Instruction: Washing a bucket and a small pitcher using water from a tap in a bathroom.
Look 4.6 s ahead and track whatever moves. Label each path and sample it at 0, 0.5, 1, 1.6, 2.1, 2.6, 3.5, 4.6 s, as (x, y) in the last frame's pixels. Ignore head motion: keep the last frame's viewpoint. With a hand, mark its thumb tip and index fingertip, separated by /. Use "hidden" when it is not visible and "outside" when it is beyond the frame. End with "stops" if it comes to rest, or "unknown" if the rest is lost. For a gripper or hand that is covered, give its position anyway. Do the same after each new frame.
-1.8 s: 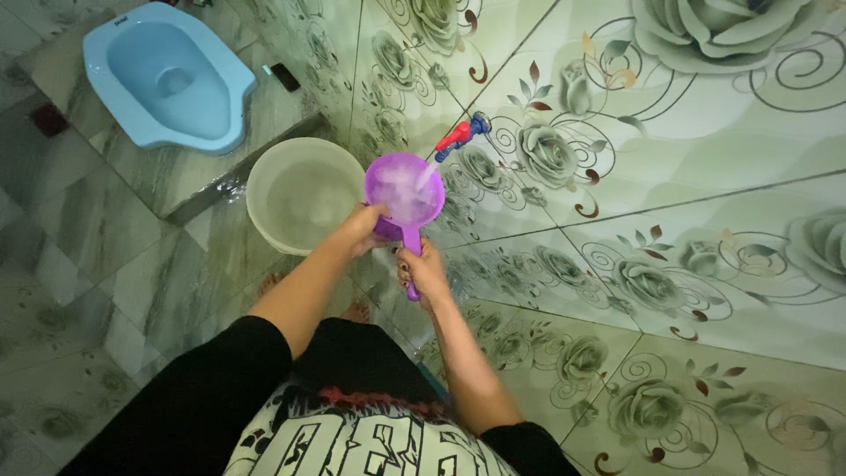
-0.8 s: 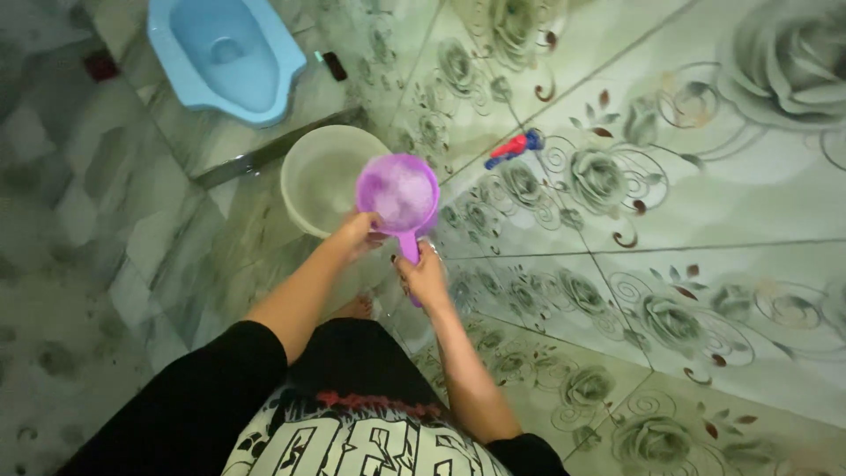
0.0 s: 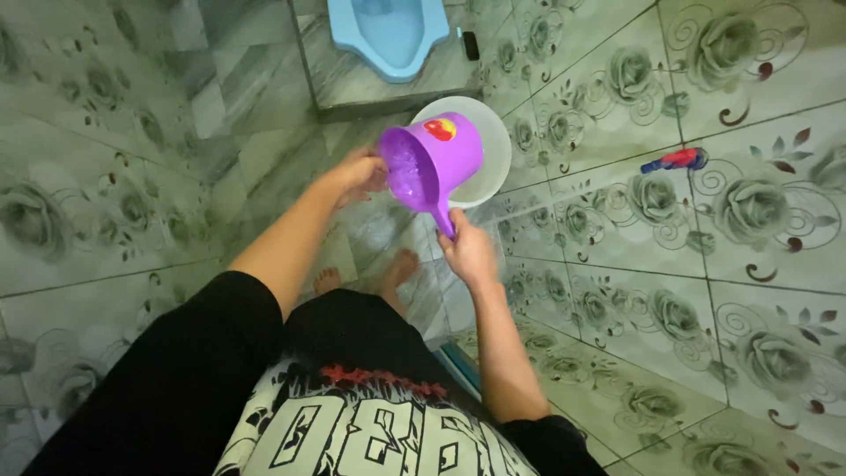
purple plastic pitcher: (432, 161) (438, 174) (517, 203) (500, 208) (512, 212) (534, 215) (557, 228) (336, 120)
red tap handle: (679, 157) (679, 157) (679, 157) (679, 157) (679, 157) (679, 157) (692, 212) (656, 181)
left hand: (388, 167)/(390, 169) (401, 182)/(401, 180) (470, 192)/(475, 187) (487, 217)/(484, 190) (510, 218)/(492, 205) (531, 222)/(518, 206) (551, 233)/(538, 218) (309, 141)/(328, 139)
right hand: (439, 233)/(450, 223) (452, 253)/(458, 243) (501, 281)/(513, 283) (554, 230)/(541, 236) (554, 209)/(551, 210) (526, 211)/(522, 204) (668, 214)/(689, 205) (318, 180)/(339, 165)

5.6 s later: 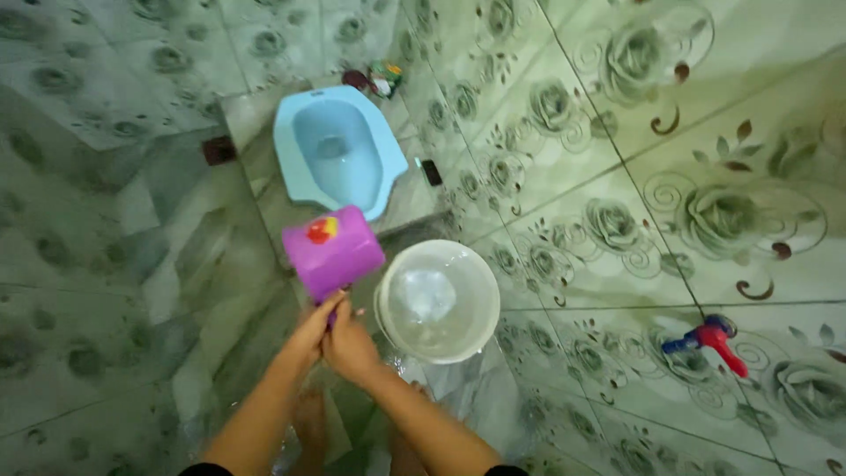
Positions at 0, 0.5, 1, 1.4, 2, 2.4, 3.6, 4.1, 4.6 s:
purple plastic pitcher: (333, 251) (419, 293) (421, 306) (417, 312) (422, 299) (364, 273) (464, 310) hidden hidden
left hand: (341, 291)/(346, 291) (417, 319)/(420, 319) (393, 333)/(395, 320) (401, 348)/(389, 344) (402, 347)/(397, 348) (316, 321)/(312, 311) (303, 323)/(306, 325) (299, 319)/(296, 326) (291, 331)/(289, 331)
right hand: (326, 328)/(345, 296) (409, 325)/(412, 317) (424, 336)/(428, 338) (413, 321)/(417, 327) (426, 324)/(429, 336) (372, 320)/(386, 323) (450, 348)/(455, 342) unknown

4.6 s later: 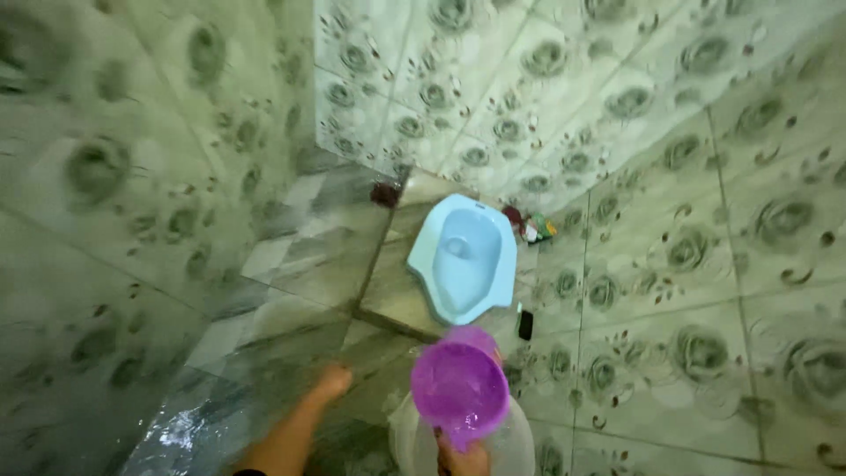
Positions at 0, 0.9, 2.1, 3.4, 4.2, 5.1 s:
purple plastic pitcher: hidden (360, 249) outside stops
white plastic bucket: (469, 434) (469, 434) outside outside stops
left hand: (348, 364)/(342, 363) (295, 279)/(290, 289) (539, 472)/(523, 466) outside outside outside

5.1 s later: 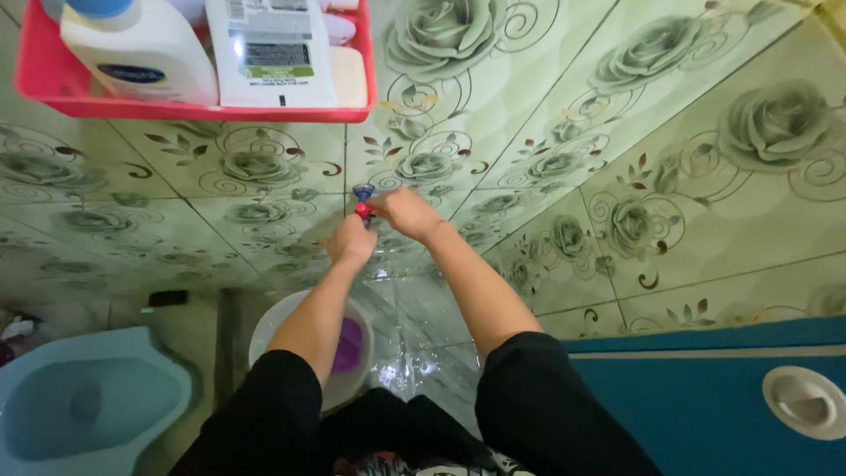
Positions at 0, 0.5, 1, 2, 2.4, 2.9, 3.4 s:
red tap handle: (366, 210) (365, 211) (363, 212) (383, 210) (345, 211) stops
left hand: (371, 230)/(363, 227) (375, 226)/(361, 229) (375, 227)/(362, 230) (380, 230)/(380, 229) (359, 241)/(362, 246) (355, 275)/(364, 282) (360, 274)/(368, 279)
right hand: (372, 214)/(365, 207) (374, 216)/(367, 207) (379, 213)/(372, 208) (378, 218)/(386, 218) (399, 229)/(388, 238) (367, 271)/(359, 272) (376, 274)/(365, 277)

